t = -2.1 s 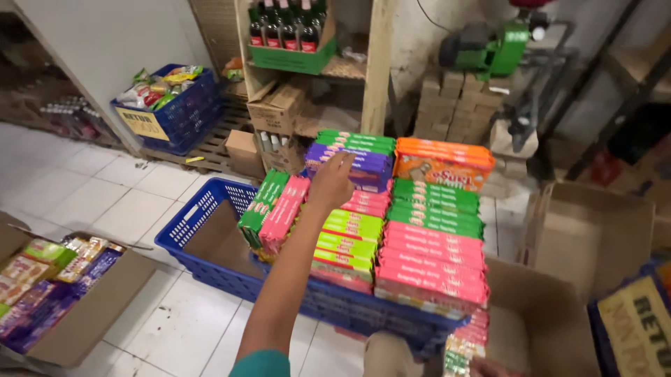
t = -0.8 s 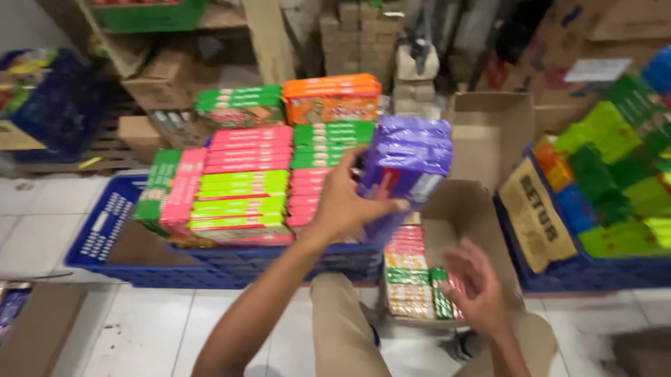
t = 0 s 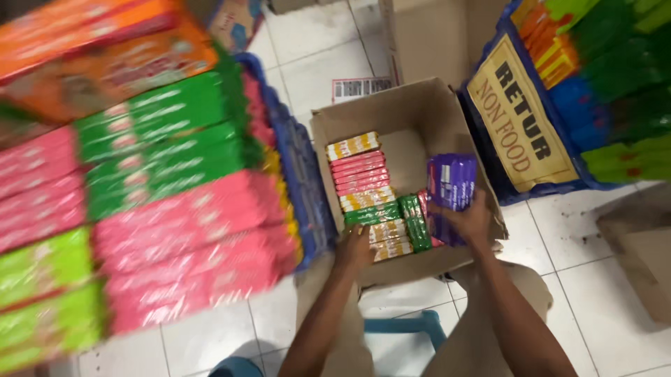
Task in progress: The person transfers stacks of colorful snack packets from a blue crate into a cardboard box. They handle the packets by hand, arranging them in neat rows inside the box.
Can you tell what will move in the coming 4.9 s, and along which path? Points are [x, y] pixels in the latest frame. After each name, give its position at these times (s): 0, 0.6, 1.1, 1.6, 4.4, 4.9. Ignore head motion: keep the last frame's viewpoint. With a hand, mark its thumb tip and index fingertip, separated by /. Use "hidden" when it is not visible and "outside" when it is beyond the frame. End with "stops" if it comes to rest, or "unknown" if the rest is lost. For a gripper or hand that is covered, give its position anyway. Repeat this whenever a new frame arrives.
stack of orange wafer packets: [100, 58] hidden hidden hidden [121, 20] outside
left hand: [379, 252]/[371, 226] [383, 264]/[377, 251] [385, 272]/[377, 258] [385, 279]/[378, 266] [155, 64]/outside [155, 59]/outside
right hand: [434, 214]/[469, 193] [432, 209]/[451, 185] [439, 209]/[451, 194] [426, 194]/[440, 186] unknown

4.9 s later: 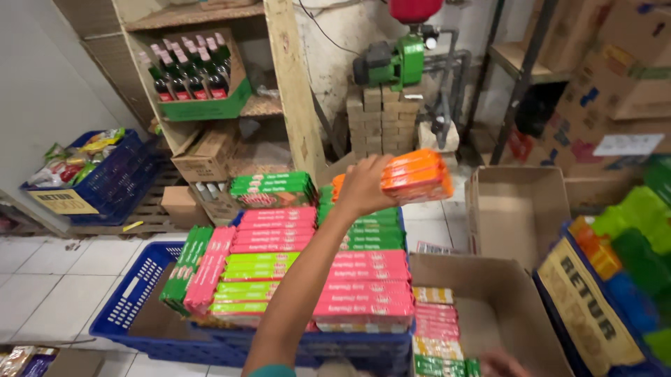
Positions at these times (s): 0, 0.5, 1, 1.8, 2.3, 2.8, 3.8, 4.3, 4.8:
stack of orange wafer packets: [398, 179] [545, 327] [515, 338] [470, 315] stops
stack of green wafer packets: [274, 190] [274, 190] [274, 190] [274, 190] [274, 190] [274, 190] [274, 190] [280, 185] [308, 155]
left hand: [404, 206]/[395, 164] [538, 353]/[517, 300] outside/[446, 353] outside outside outside [290, 222]/[294, 202] [291, 203]/[297, 168] [309, 182]/[294, 144]
right hand: [486, 365]/[487, 348] [524, 373]/[557, 331] [501, 342]/[532, 337] [462, 325]/[471, 313] [460, 354]/[468, 337] [454, 361]/[455, 352] [394, 340]/[395, 335] unknown

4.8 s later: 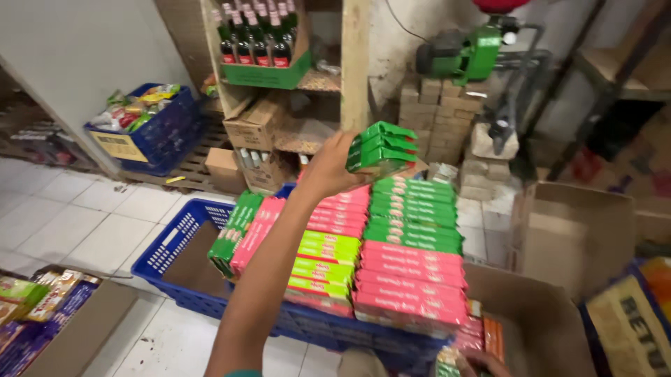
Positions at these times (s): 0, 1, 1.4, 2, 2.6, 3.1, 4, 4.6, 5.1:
stack of green wafer packets: [375, 150] outside [551, 376] [521, 338] [511, 350] stops
left hand: [374, 180]/[364, 137] outside/[539, 368] outside outside outside outside outside [411, 326]/[414, 274] [400, 316]/[415, 281]
right hand: [461, 361]/[463, 355] outside outside [514, 338]/[541, 339] [502, 354]/[512, 343] [493, 362]/[510, 357] outside outside outside

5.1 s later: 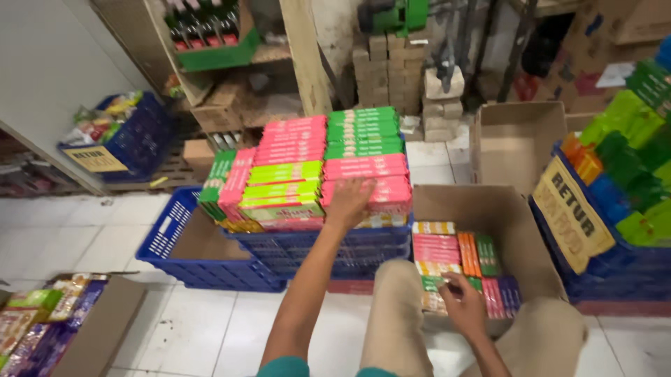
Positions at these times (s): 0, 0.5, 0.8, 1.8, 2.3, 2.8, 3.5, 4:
stack of pink wafer packets: [366, 196] [443, 184] [493, 216] [507, 230] [504, 234] [503, 239] [500, 245] [499, 250]
left hand: [371, 215]/[376, 183] [428, 215]/[424, 168] [485, 234]/[476, 194] [470, 289]/[474, 272] [477, 293]/[476, 278] [479, 292]/[478, 278] [474, 300]/[474, 286] [470, 299]/[473, 291]
right hand: [441, 289]/[444, 279] [453, 253]/[470, 229] [483, 257]/[516, 221] [496, 243]/[520, 230] [498, 239]/[500, 229] [493, 247]/[501, 230] [484, 247]/[497, 236] [479, 255]/[496, 247]

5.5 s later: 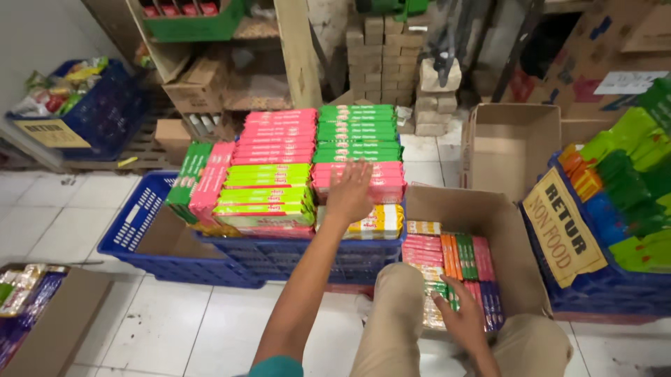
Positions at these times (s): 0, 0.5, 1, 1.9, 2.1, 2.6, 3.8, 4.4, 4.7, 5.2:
stack of pink wafer packets: [360, 180] [361, 185] [472, 243] [467, 227] [457, 223] stops
stack of green wafer packets: [359, 153] [359, 153] [359, 153] [359, 153] [359, 153] [359, 153] [359, 153] [359, 153] [358, 160] [426, 147]
left hand: [370, 202]/[371, 167] [371, 204]/[379, 170] [471, 265]/[492, 235] [447, 293]/[442, 273] [450, 285]/[445, 273] [450, 289]/[446, 273] [388, 251]/[389, 247] [372, 178]/[370, 147] [371, 183]/[374, 149] [418, 178]/[410, 137]
right hand: [436, 300]/[443, 281] [443, 299]/[451, 279] [516, 269]/[532, 233] [457, 219]/[470, 225] [446, 216]/[461, 216] [444, 215]/[467, 213] [429, 298]/[431, 287] [435, 312]/[438, 299] [438, 313]/[441, 298] [473, 282]/[484, 262]

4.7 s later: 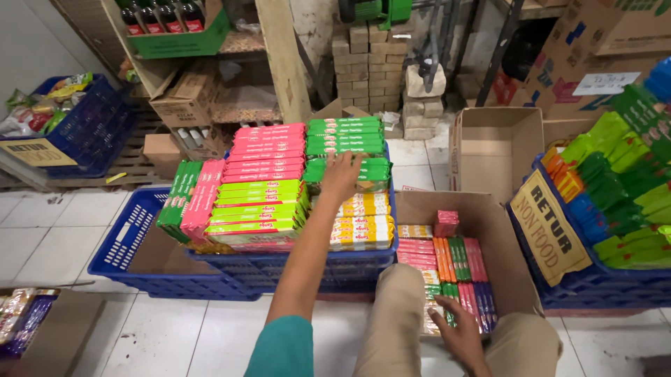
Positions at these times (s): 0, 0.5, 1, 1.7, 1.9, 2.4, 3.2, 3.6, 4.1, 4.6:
stack of green wafer packets: [348, 172] [412, 160] [494, 239] [483, 216] [480, 218] [475, 212] [473, 229] [471, 229] [471, 223] [468, 219]
left hand: [362, 192]/[363, 158] [407, 188]/[397, 148] [474, 260]/[504, 235] [452, 283]/[456, 264] [454, 285]/[458, 272] [459, 310]/[465, 290] [462, 299]/[461, 292] [463, 306]/[460, 301] [462, 311]/[462, 302] [459, 291]/[460, 287]
right hand: [432, 316]/[435, 301] [464, 285]/[473, 265] [506, 254]/[538, 235] [475, 230]/[488, 214] [465, 223]/[481, 212] [462, 223]/[492, 215] [457, 241]/[464, 243] [457, 237]/[483, 236] [459, 231]/[466, 220] [455, 238]/[463, 219]

